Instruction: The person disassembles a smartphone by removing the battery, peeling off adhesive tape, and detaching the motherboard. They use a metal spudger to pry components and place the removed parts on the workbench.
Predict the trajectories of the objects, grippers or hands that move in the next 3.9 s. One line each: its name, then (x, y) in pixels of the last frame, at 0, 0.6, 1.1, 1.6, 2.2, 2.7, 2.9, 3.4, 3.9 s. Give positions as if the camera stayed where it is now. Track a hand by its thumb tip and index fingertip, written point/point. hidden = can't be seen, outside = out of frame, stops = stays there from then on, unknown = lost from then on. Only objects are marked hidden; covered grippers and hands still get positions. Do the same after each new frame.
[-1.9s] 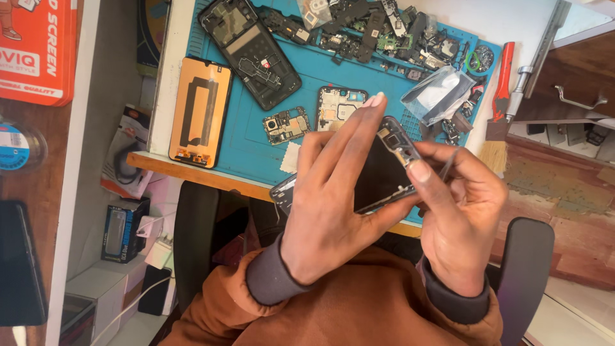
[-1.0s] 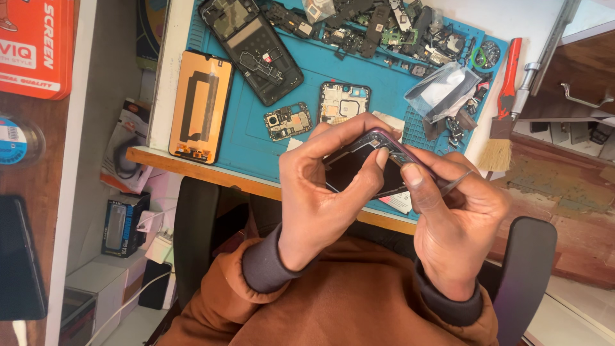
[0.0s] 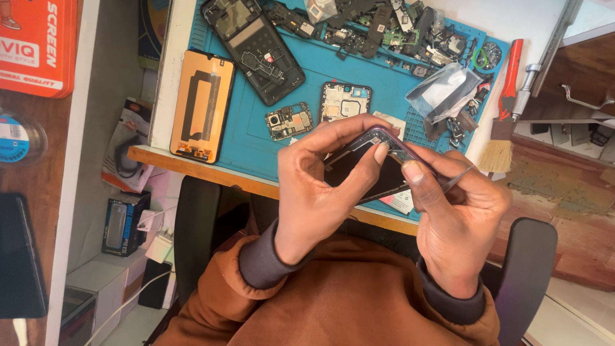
phone frame with orange flex cable: (363, 172) (362, 174) (374, 207) (371, 207) (387, 198) (383, 202) (378, 192) (379, 191) (343, 195)
thin metal spudger: (457, 179) (448, 190) (447, 200) (449, 197) (445, 203) (447, 192) (437, 188) (446, 188) (455, 188)
tiny metal phone component: hidden hidden hidden hidden (405, 160) (400, 156) (392, 154) (396, 161) (397, 158)
left hand: (381, 150)/(384, 126) (376, 159)/(377, 137) (376, 178)/(392, 143) (376, 177)/(396, 138) (399, 243)/(401, 142) (391, 239)/(395, 146) (387, 236)/(394, 138) (381, 238)/(394, 137) (308, 193)/(360, 127)
right hand: (410, 171)/(417, 147) (399, 178)/(408, 156) (400, 193)/(405, 168) (397, 175)/(411, 154) (408, 162)/(421, 154) (410, 162)/(411, 152) (402, 165)/(403, 151) (397, 164)/(415, 151) (408, 164)/(397, 148)

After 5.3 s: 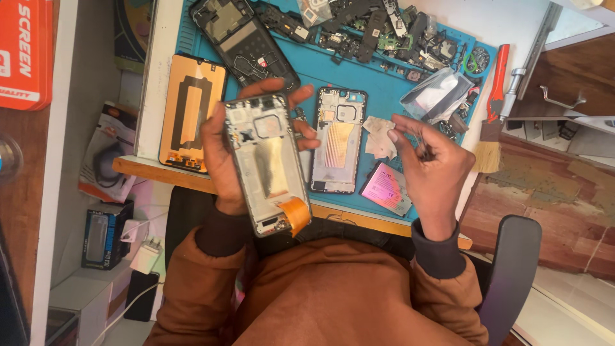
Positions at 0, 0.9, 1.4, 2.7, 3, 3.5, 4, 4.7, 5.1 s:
phone frame with orange flex cable: (268, 164) (282, 170) (284, 160) (383, 192) (384, 190) (287, 129) (266, 116) (327, 162) (351, 182)
thin metal spudger: (421, 142) (415, 186) (430, 190) (459, 175) (459, 178) (476, 177) (450, 152) (464, 132) (463, 135)
tiny metal phone component: (394, 125) (391, 178) (396, 185) (396, 185) (396, 185) (396, 185) hidden hidden hidden
left hand: (211, 103)/(279, 88) (226, 100)/(294, 87) (217, 88)/(285, 62) (347, 115)/(418, 125) (340, 107)/(427, 129) (230, 54)/(308, 50) (210, 46)/(279, 43) (299, 84)/(370, 102) (333, 109)/(399, 136)
right hand: (394, 133)/(400, 117) (410, 193)/(396, 174) (410, 189)/(410, 171) (415, 181)/(440, 144) (414, 178)/(432, 156) (496, 134)/(473, 136) (408, 144)/(421, 124) (455, 123)/(456, 108) (454, 129)/(462, 118)

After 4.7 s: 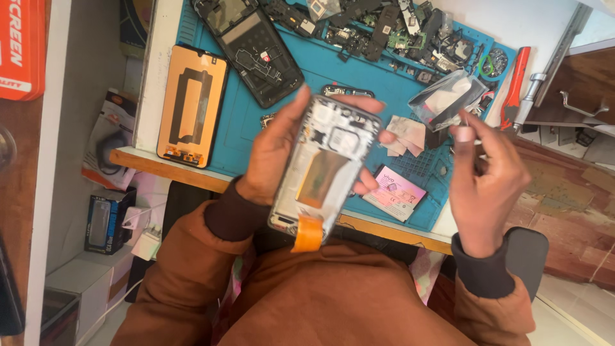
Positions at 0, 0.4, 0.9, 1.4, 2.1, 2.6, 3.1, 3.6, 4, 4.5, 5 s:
phone frame with orange flex cable: (325, 169) (348, 191) (354, 205) (355, 221) (360, 228) (362, 235) (362, 234) (361, 235) (361, 236) (364, 240) (364, 241)
thin metal spudger: (473, 144) (472, 148) (424, 186) (426, 195) hidden hidden hidden hidden hidden hidden hidden
left hand: (300, 85)/(375, 109) (335, 114)/(403, 146) (355, 137)/(410, 147) (362, 145)/(428, 160) (363, 153)/(434, 158) (365, 163)/(432, 179) (362, 165)/(425, 185) (367, 162)/(436, 184) (369, 166)/(435, 183) (375, 172)/(442, 184) (377, 173)/(439, 191)
right hand: (464, 133)/(466, 118) (462, 140)/(472, 130) (396, 173)/(407, 160) (395, 180)/(412, 168) (401, 189)/(416, 176) (408, 197)/(418, 187) (402, 198)/(419, 188) (410, 202)/(416, 189) (409, 195)/(415, 188) (410, 200)/(422, 194) (412, 198)/(423, 199)

